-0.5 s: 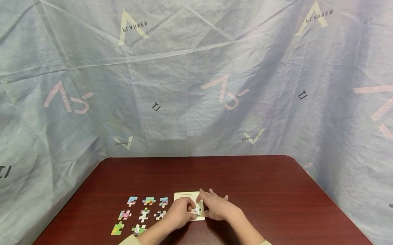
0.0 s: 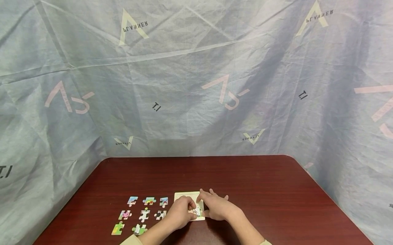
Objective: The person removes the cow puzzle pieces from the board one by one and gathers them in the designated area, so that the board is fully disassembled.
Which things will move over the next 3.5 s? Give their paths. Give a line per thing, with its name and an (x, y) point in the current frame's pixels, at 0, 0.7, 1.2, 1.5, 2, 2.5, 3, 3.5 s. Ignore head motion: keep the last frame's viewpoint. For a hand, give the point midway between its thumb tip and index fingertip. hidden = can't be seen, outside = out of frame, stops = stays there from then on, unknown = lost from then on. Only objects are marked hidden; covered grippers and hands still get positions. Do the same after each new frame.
green and white corner puzzle piece: (197, 212) (197, 212) (197, 212) (193, 213) (178, 214) (167, 219) (160, 225) (159, 228)
left hand: (198, 213) (197, 211) (196, 211) (193, 211) (178, 212) (168, 216) (161, 222) (160, 225)

